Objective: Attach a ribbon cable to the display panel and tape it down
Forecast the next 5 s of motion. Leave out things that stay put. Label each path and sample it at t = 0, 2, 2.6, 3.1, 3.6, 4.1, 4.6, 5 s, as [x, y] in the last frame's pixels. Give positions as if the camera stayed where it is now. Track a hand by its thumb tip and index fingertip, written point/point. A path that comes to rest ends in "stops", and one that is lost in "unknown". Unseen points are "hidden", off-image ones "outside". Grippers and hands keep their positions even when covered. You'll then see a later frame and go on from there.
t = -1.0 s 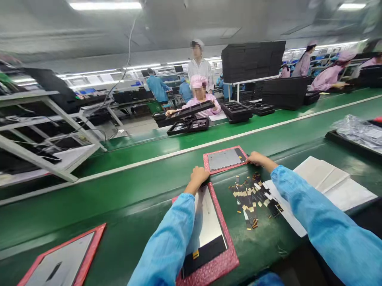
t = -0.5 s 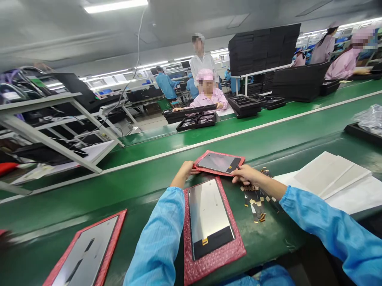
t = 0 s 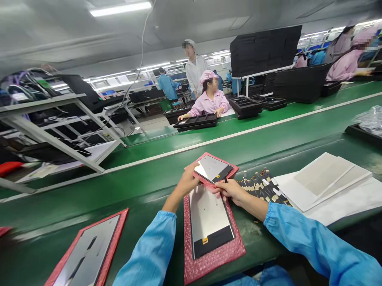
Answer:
display panel on red bubble wrap: [212, 169] [209, 223] stops
black ribbon cable with gold bands: hidden hidden [257, 179] [238, 199] [206, 214] [207, 198] [206, 203] [204, 215]
black tweezers: [226, 180] [262, 197] [274, 187] [246, 202] [213, 227] [212, 206] [213, 208] [211, 223]
left hand: [201, 175]/[202, 165] outside/[202, 282] [209, 276]/[211, 252] [206, 265]/[206, 256] [203, 273]/[202, 266] stops
right hand: [214, 183]/[218, 188] [257, 205]/[264, 205] [264, 194]/[268, 198] [236, 214]/[240, 216] [201, 245]/[209, 247] [202, 218]/[208, 220] [202, 220]/[210, 223] [201, 240]/[208, 241]

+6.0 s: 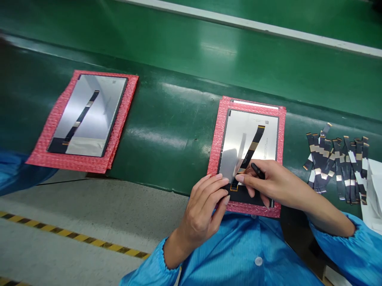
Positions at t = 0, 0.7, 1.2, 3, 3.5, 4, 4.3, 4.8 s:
black ribbon cable with gold bands: [250, 153] [250, 153] [249, 153] [273, 147] stops
black tweezers: [258, 171] [258, 171] [255, 172] outside outside outside outside outside
left hand: [226, 200]/[229, 194] [226, 199]/[229, 193] [229, 200]/[238, 188] unknown
right hand: [239, 180]/[248, 186] [239, 182]/[247, 186] [239, 180]/[247, 187] outside outside outside outside outside

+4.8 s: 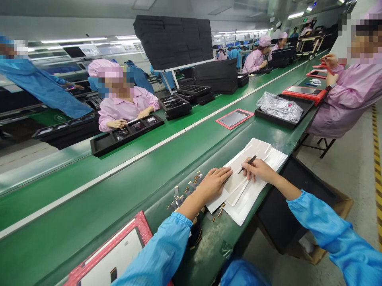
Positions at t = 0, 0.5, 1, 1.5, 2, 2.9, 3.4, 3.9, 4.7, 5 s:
black tweezers: [248, 164] [250, 166] [266, 179] [259, 208] [209, 241] [181, 282] [181, 283] stops
gray tape strip: hidden hidden [237, 182] [219, 211] [172, 276] outside outside outside outside outside
left hand: [226, 180]/[234, 172] [226, 181]/[235, 172] [226, 180]/[235, 172] [200, 201]/[205, 194] outside outside outside outside outside outside
right hand: [243, 166]/[243, 169] [245, 170]/[250, 175] [258, 182]/[257, 183] [248, 210]/[247, 214] [198, 252]/[202, 258] outside outside stops

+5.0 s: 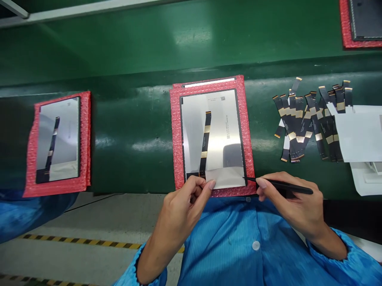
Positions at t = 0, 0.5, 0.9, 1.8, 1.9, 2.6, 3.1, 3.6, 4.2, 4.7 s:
black tweezers: [279, 184] [279, 185] [278, 185] [284, 183] [277, 185] [260, 185] stops
left hand: [213, 187]/[208, 191] [214, 187]/[208, 191] [215, 187]/[208, 190] [216, 187]/[208, 188] [216, 187]/[208, 188] [216, 184]/[210, 189] [223, 188]/[230, 173] [212, 193]/[210, 172] [211, 209]/[209, 187] [220, 199]/[221, 182]
right hand: [261, 181]/[258, 182] [260, 182]/[257, 183] [260, 183]/[257, 183] [268, 186]/[262, 167] [264, 186]/[255, 171] [248, 190]/[243, 178] stops

